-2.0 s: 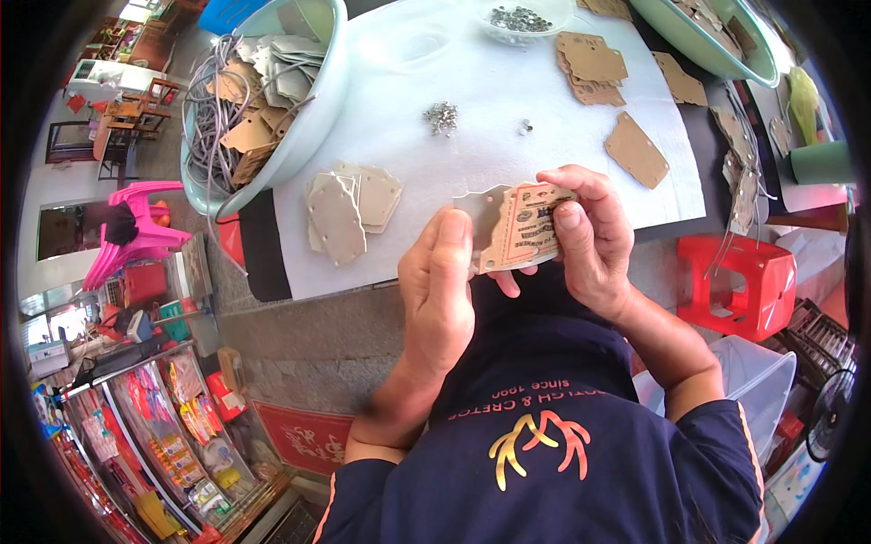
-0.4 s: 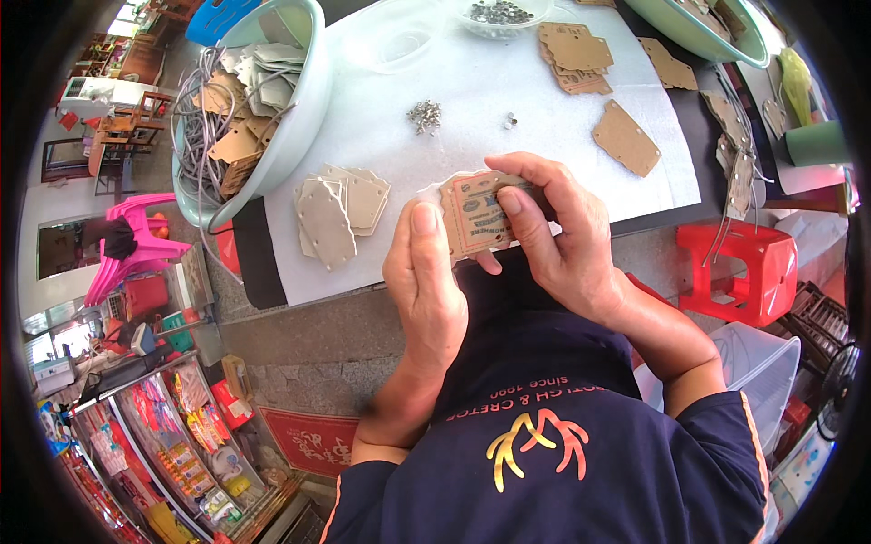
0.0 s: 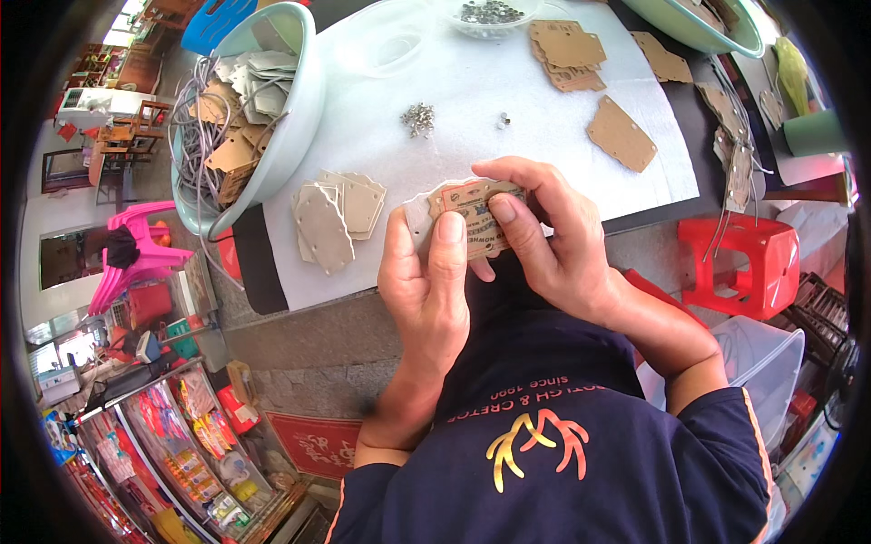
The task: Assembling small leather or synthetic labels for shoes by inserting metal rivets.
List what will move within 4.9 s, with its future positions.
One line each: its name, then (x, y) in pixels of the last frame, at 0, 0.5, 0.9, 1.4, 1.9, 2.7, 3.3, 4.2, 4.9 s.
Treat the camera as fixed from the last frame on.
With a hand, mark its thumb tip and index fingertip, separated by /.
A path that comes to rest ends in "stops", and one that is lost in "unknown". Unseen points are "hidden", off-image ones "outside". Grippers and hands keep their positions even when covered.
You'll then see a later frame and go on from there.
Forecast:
brown printed label with grey backing: (471, 218) (478, 217) (479, 212) (477, 214) (477, 219) (458, 234) stops
small metal rivet post: hidden hidden hidden hidden hidden hidden (419, 134) (441, 122) (440, 132)
left hand: (446, 218)/(455, 198) (417, 207)/(466, 189) (414, 206)/(468, 185) (453, 214)/(460, 183) (447, 218)/(457, 197) (418, 226)/(444, 212) (428, 230)/(452, 219) (426, 229)/(454, 219) (419, 230)/(445, 214)
right hand: (499, 204)/(491, 165) (505, 198)/(484, 181) (509, 190)/(490, 168) (498, 201)/(490, 168) (495, 209)/(489, 176) (483, 209)/(477, 199) (428, 136)/(439, 124) (449, 121)/(461, 109) (459, 130)/(458, 123)

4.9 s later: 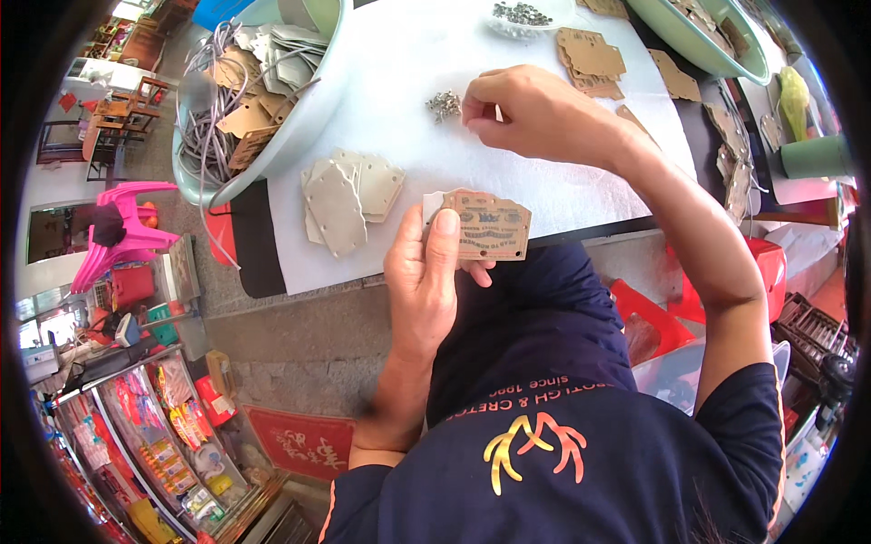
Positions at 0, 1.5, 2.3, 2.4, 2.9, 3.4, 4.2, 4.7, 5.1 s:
brown printed label with grey backing: (482, 226) (504, 228) (512, 230) (512, 231) (510, 231) (516, 231) (513, 225) stops
left hand: (443, 215)/(467, 202) (476, 207)/(489, 208) (483, 211)/(498, 204) (482, 212)/(497, 205) (481, 212)/(495, 208) (493, 215)/(501, 214) (488, 207)/(495, 204) (488, 207)/(491, 206) (493, 214)/(492, 209)
right hand: (484, 123)/(482, 116) (507, 198)/(483, 192) (491, 179)/(490, 196) (489, 184)/(494, 202) (500, 191)/(508, 203) (513, 195)/(517, 205) (511, 204)/(499, 196) (509, 202)/(499, 196) (512, 186)/(503, 200)

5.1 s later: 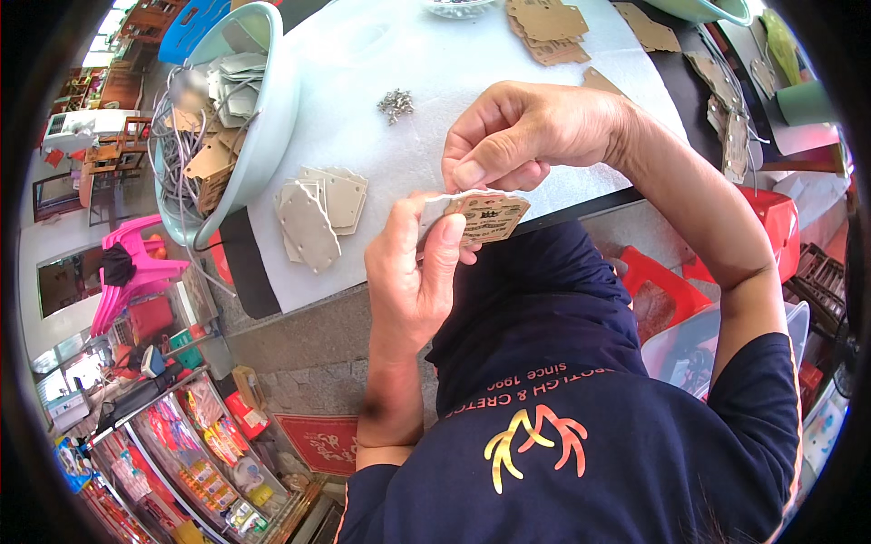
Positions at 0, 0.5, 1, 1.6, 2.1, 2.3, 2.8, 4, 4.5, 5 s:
brown printed label with grey backing: (478, 215) (483, 265) (488, 281) (493, 288) (465, 259) (458, 248) (449, 183) (448, 191) stops
small metal rivet post: hidden (490, 251) (506, 271) (492, 264) (480, 258) hidden hidden hidden hidden hidden
left hand: (451, 212)/(453, 206) (485, 243)/(471, 224) (488, 262)/(488, 241) (493, 262)/(490, 242) (467, 249)/(459, 226) (465, 241)/(460, 219) (415, 183)/(428, 178) (417, 187)/(430, 185) unknown
right hand: (463, 181)/(462, 196) (497, 244)/(492, 234) (521, 250)/(512, 243) (516, 252)/(515, 247) (525, 253)/(511, 241) (512, 236)/(499, 227) (503, 298)/(505, 293) (539, 266)/(537, 257) (540, 279)/(534, 270) (517, 261)/(519, 254)

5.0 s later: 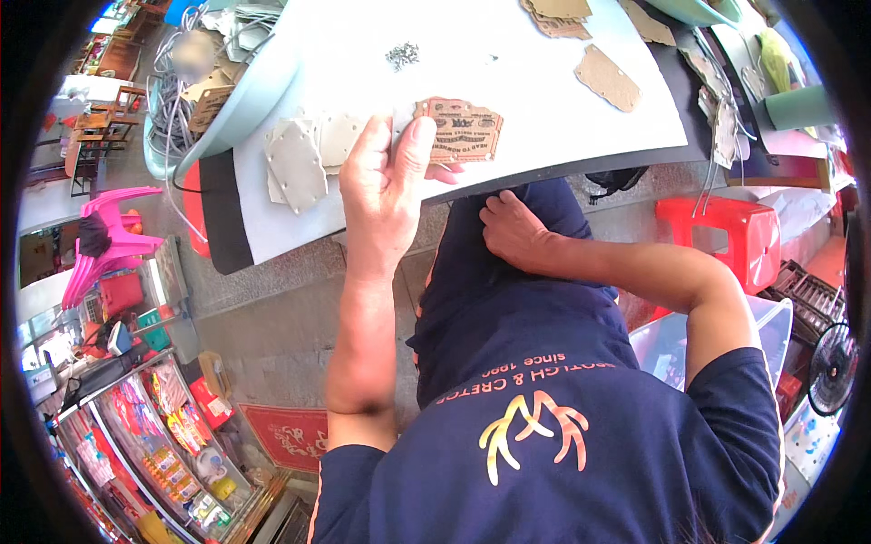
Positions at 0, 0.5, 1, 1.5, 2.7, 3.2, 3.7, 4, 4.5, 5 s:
brown printed label with grey backing: (453, 131) (450, 129) (445, 129) (470, 141) (488, 147) (492, 147) (494, 150) (497, 157) (497, 156) (491, 147)
left hand: (422, 124)/(431, 125) (421, 122)/(429, 126) (408, 121)/(422, 118) (434, 121)/(450, 122) (466, 131)/(473, 133) (470, 131)/(477, 134) (472, 133)/(478, 138) (476, 140)/(478, 145) (479, 142)/(482, 142) (471, 132)/(474, 138)
right hand: (501, 240)/(503, 234) (502, 238)/(504, 232) (504, 255)/(505, 250) (526, 70)/(507, 73) (478, 98)/(466, 110) (482, 96)/(474, 115) (490, 105)/(484, 122) (489, 113)/(489, 125) (492, 116)/(492, 125) (495, 104)/(490, 115)

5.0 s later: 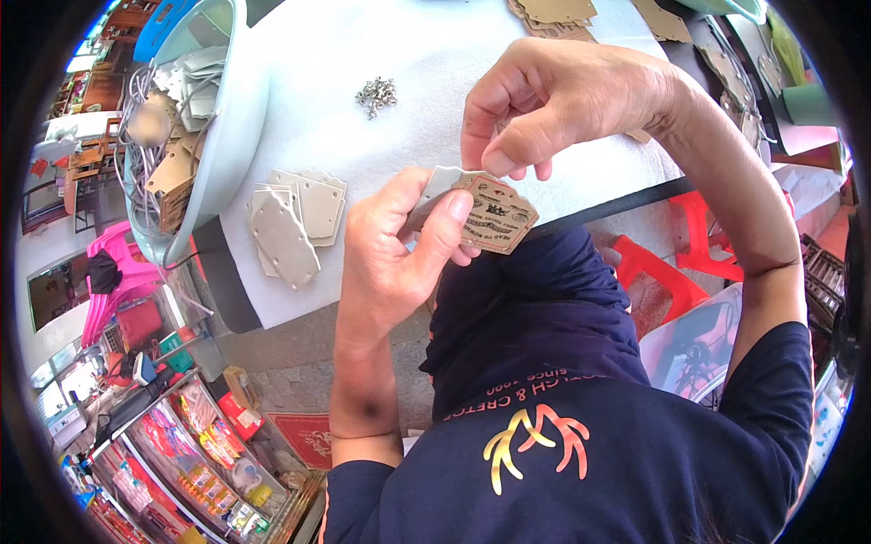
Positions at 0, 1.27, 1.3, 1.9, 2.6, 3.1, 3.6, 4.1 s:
brown printed label with grey backing: (489, 211) (451, 185) (450, 186) (445, 229) (443, 223) (437, 216) (432, 206) (433, 204)
small metal rivet post: hidden (421, 147) (418, 147) (417, 200) hidden hidden hidden hidden
round silver rivet cap: (478, 91) (478, 91) (478, 91) (478, 91) (474, 95) (434, 145) (424, 181) (433, 179)
left hand: (464, 198)/(469, 197) (413, 170)/(401, 148) (410, 169)/(399, 148) (407, 212)/(401, 184) (409, 206)/(406, 182) (402, 199)/(401, 178) (418, 194)/(409, 183) (425, 195)/(414, 187)
right hand: (489, 169)/(485, 170) (443, 141)/(432, 133) (441, 142)/(431, 132) (466, 216)/(467, 190) (496, 90)/(494, 79) (461, 145)/(463, 131) (451, 187)/(450, 172) (458, 187)/(460, 173)

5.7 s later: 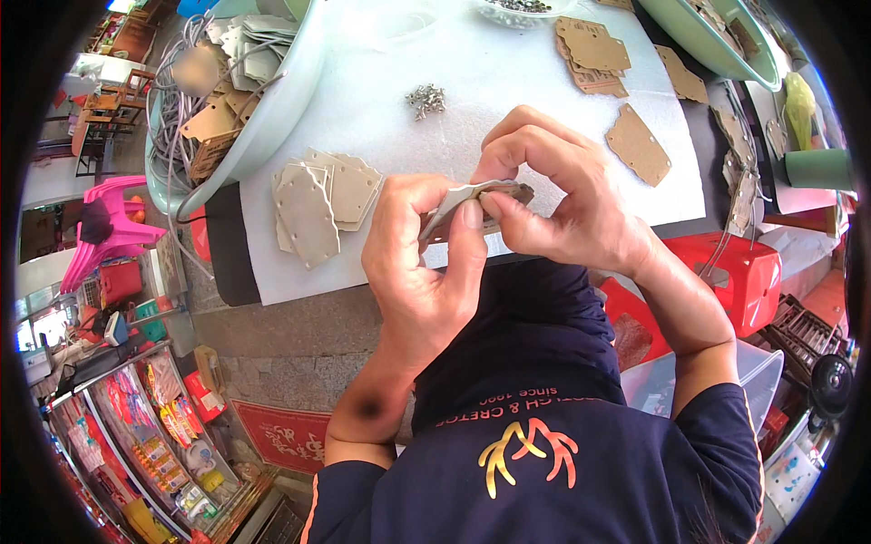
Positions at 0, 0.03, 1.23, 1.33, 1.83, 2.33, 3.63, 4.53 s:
brown printed label with grey backing: (476, 208) (478, 208) (465, 202) (457, 200) (429, 208) (410, 226) (413, 219) (419, 233)
round silver rivet cap: hidden hidden (446, 174) (430, 170) (399, 166) (383, 195) (389, 184) (398, 199)
left hand: (469, 205)/(455, 196) (469, 205)/(454, 196) (429, 195)/(427, 175) (414, 192)/(413, 173) (409, 224)/(418, 164) (418, 226)/(397, 185) (430, 214)/(417, 178) (432, 233)/(418, 196)
right hand: (497, 201)/(493, 176) (496, 201)/(494, 176) (497, 174)/(479, 156) (507, 191)/(491, 175) (481, 210)/(471, 202) (481, 118)/(482, 111) (483, 154)/(484, 141) (484, 126)/(491, 123)

